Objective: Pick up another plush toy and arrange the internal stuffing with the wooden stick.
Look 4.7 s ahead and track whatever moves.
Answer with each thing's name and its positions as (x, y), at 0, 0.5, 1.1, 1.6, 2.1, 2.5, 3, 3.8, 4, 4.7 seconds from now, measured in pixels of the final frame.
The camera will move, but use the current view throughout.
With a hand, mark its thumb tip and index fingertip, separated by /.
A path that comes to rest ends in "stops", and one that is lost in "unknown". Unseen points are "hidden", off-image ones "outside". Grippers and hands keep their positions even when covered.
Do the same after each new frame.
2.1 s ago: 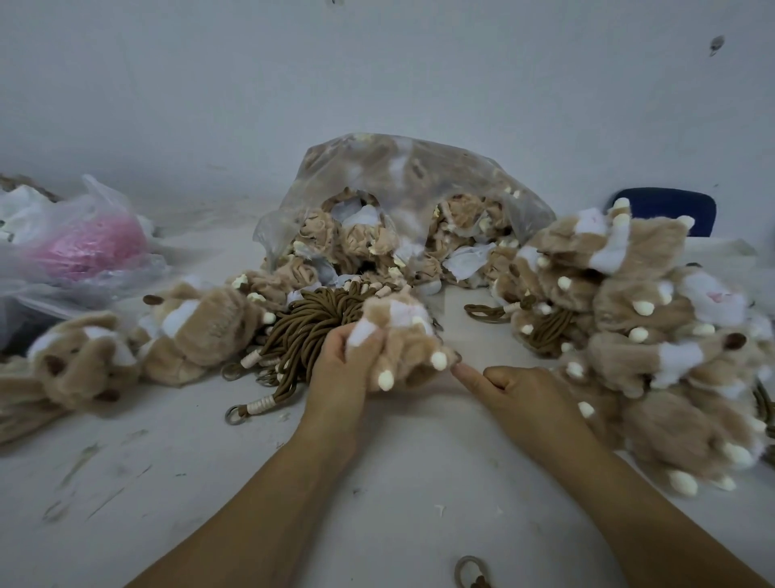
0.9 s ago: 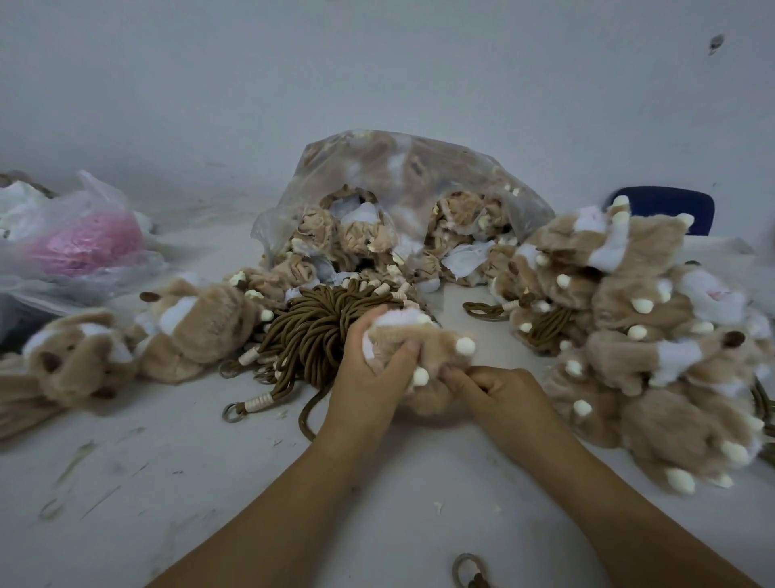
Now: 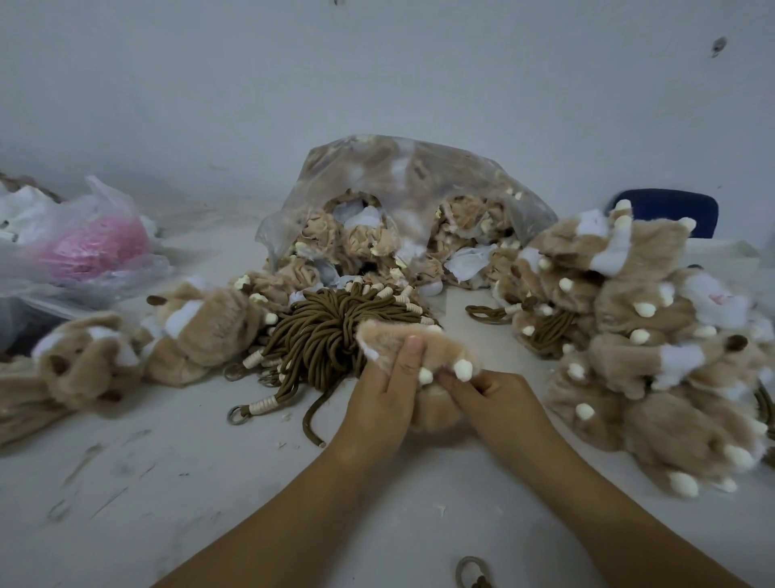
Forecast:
tan and white plush toy: (421, 370) (426, 386) (418, 365) (427, 364) (412, 352) (424, 354) (419, 357) (433, 371) (440, 374) (430, 358)
left hand: (414, 332)/(432, 340) (388, 337)/(422, 357) (376, 330)/(401, 326) (396, 326)/(420, 336) (383, 327)/(391, 336) (392, 334)/(420, 346) (389, 322)/(411, 322) (379, 325)/(420, 341) (396, 334)/(427, 351) (409, 334)/(411, 307)
right hand: (436, 366)/(446, 399) (456, 379)/(464, 401) (440, 364)/(442, 399) (444, 373)/(456, 394) (441, 382)/(485, 415) (437, 375)/(453, 412) (450, 383)/(460, 405) (452, 396)/(471, 408) (447, 403)/(448, 401) (434, 365)/(455, 356)

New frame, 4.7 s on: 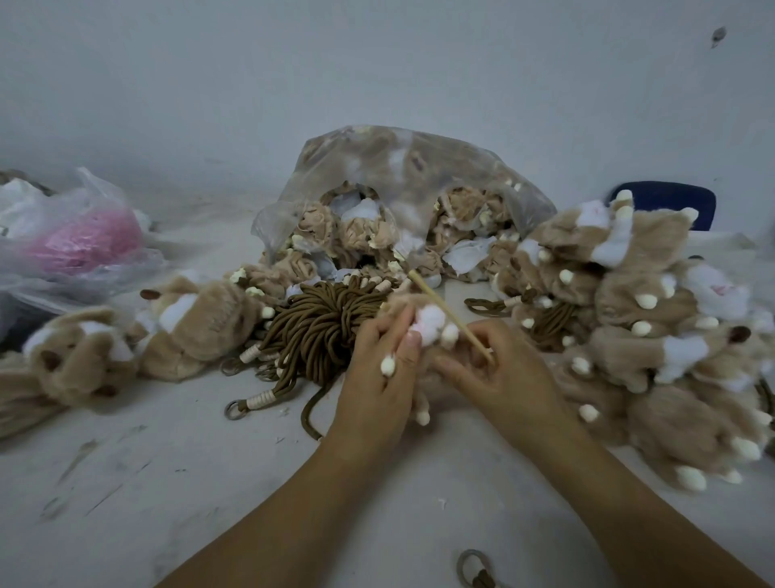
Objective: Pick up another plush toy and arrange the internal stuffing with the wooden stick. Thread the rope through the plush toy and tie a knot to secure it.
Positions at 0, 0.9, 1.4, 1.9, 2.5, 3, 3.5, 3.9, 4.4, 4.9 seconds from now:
tan and white plush toy: (430, 352) (443, 357) (462, 371) (457, 388) (423, 388) (384, 369) (421, 418) (426, 405) (420, 393) (414, 394)
thin wooden stick: (452, 316) (498, 287) (506, 321) (516, 361) stops
bundle of brown rope lanyards: (329, 325) (329, 325) (329, 325) (329, 325) (329, 325) (329, 325) (320, 320) (394, 246) (371, 308) (378, 303)
left hand: (409, 327)/(410, 299) (407, 344)/(418, 305) (435, 370)/(457, 358) (436, 364)/(453, 350) (407, 352)/(422, 367) (371, 337)/(400, 335) (420, 369)/(417, 389) (433, 376)/(424, 398) (411, 360)/(407, 371) (382, 348)/(396, 362)
right hand: (434, 358)/(455, 349) (482, 333)/(480, 343) (471, 332)/(465, 321) (457, 349)/(447, 349) (452, 339)/(445, 353) (425, 312)/(433, 295) (339, 326)/(342, 300) (434, 185)/(429, 197) (387, 315)/(387, 313) (411, 328)/(413, 319)

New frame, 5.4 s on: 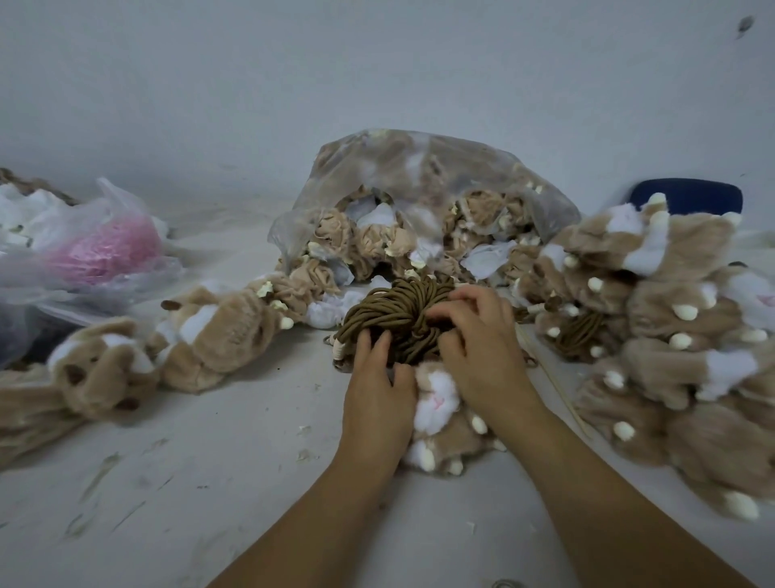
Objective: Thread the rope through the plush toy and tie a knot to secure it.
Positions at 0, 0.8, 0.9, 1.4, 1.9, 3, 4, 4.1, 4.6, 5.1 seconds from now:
tan and white plush toy: (444, 418) (444, 418) (444, 418) (444, 418) (444, 418) (444, 418) (444, 418) (444, 418) (455, 448) (442, 441)
bundle of brown rope lanyards: (409, 318) (414, 319) (414, 319) (414, 320) (422, 318) (423, 315) (434, 331) (437, 329) (420, 328) (433, 323)
left hand: (398, 356)/(395, 323) (405, 357)/(416, 343) (409, 355)/(412, 336) (404, 340)/(404, 340) (390, 329)/(394, 334) (413, 340)/(423, 324) (392, 346)/(398, 329) (369, 333)/(383, 322) (430, 354)/(432, 405) (425, 344)/(441, 360)
right hand: (450, 330)/(430, 317) (424, 336)/(429, 327) (421, 337)/(424, 331) (412, 354)/(409, 344) (444, 343)/(438, 327) (434, 351)/(432, 348) (507, 298)/(496, 326) (507, 299)/(505, 331) (428, 339)/(430, 334) (434, 380)/(421, 365)

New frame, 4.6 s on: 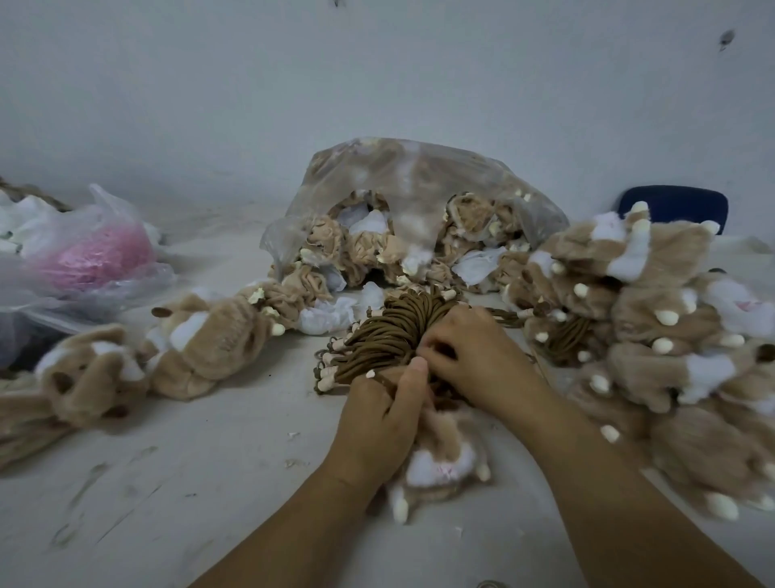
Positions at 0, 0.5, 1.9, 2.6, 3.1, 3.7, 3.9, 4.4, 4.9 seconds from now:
tan and white plush toy: (438, 451) (424, 444) (424, 444) (424, 444) (424, 444) (457, 487) (454, 480) (448, 442) (444, 475)
brown rope lanyard with metal ring: hidden hidden hidden outside outside outside outside (465, 508) (552, 486)
left hand: (418, 360)/(421, 410) (414, 349)/(430, 365) (370, 343)/(362, 385) (425, 378)/(426, 337) (360, 354)/(366, 329) (463, 404)/(456, 403) (442, 405)/(429, 418) (410, 370)/(415, 366) (427, 361)/(450, 369)
right hand: (417, 344)/(419, 340) (424, 385)/(412, 370) (432, 377)/(459, 377) (462, 325)/(443, 337) (477, 326)/(464, 338) (462, 532)/(494, 517) outside/(494, 560) (468, 457)/(510, 468) (500, 418)/(523, 432)

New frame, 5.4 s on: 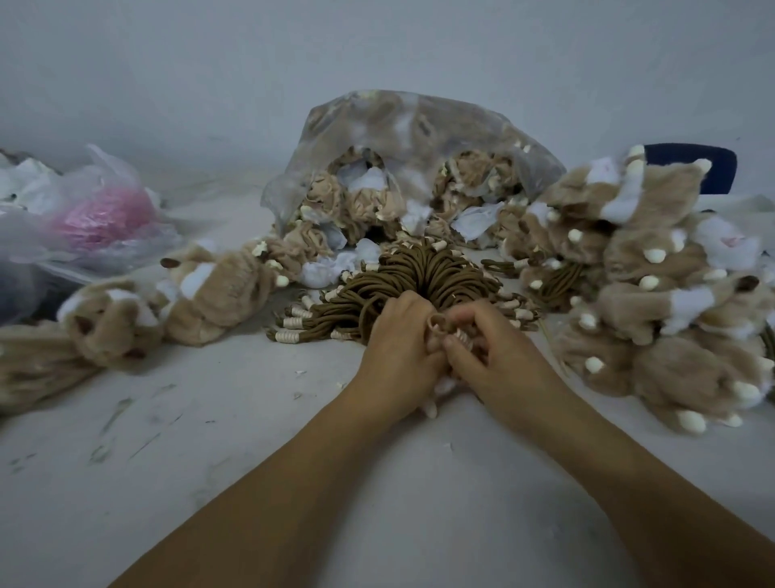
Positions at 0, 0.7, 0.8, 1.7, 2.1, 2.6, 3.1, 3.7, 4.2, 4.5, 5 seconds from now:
tan and white plush toy: (438, 370) (452, 358) (453, 357) (441, 362) (439, 363) (442, 358) (443, 364) (442, 359) (448, 365) stops
brown rope lanyard with metal ring: (466, 337) (484, 328) (481, 328) (470, 325) (468, 328) (474, 325) (480, 329) (471, 321) (473, 321) (469, 321) (459, 322)
left hand: (450, 340)/(433, 338) (447, 311)/(466, 324) (449, 313)/(467, 311) (440, 304)/(454, 319) (446, 315)/(451, 330) (440, 307)/(451, 319) (445, 316)/(452, 321) (447, 310)/(452, 317) (454, 324)/(459, 322) (449, 323)/(452, 319) (444, 313)/(456, 318)
right hand: (441, 335)/(438, 326) (468, 327)/(475, 320) (463, 328)/(470, 320) (447, 334)/(451, 315) (446, 337)/(449, 318) (447, 329)/(453, 313) (454, 327)/(457, 320) (447, 333)/(444, 310) (453, 334)/(455, 313) (450, 328)/(448, 307) (447, 325)/(441, 296)

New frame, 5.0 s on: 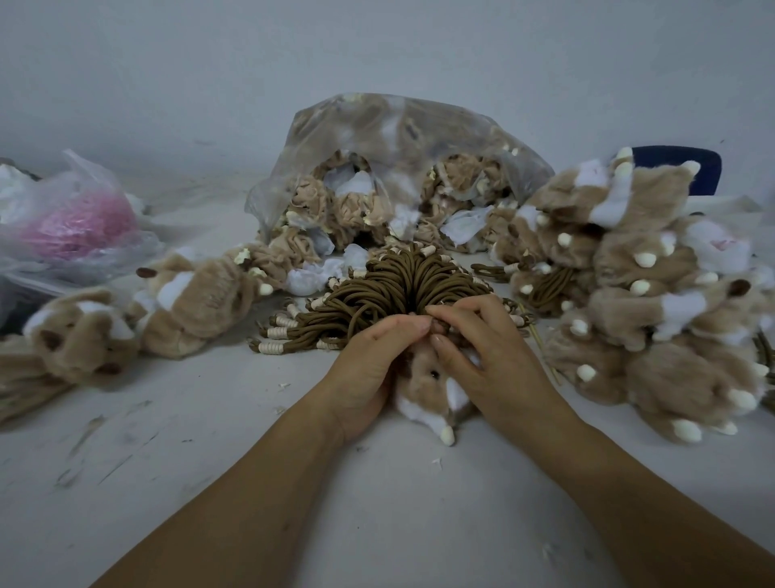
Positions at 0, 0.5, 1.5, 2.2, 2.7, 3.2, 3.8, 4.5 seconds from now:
brown rope lanyard with metal ring: (448, 330) (460, 331) (477, 331) (464, 334) (463, 344) (454, 337) (453, 343) (455, 344)
left hand: (431, 323)/(444, 326) (434, 325)/(444, 324) (435, 349)/(454, 339) (432, 323)/(437, 328) (428, 326)/(433, 329) (426, 325)/(435, 344) (423, 319)/(432, 348) (427, 330)/(437, 346)
right hand: (435, 334)/(429, 304) (439, 336)/(436, 317) (448, 332)/(446, 320) (439, 330)/(437, 298) (437, 340)/(432, 328) (432, 338)/(431, 303) (428, 349)/(423, 322) (430, 343)/(428, 316)

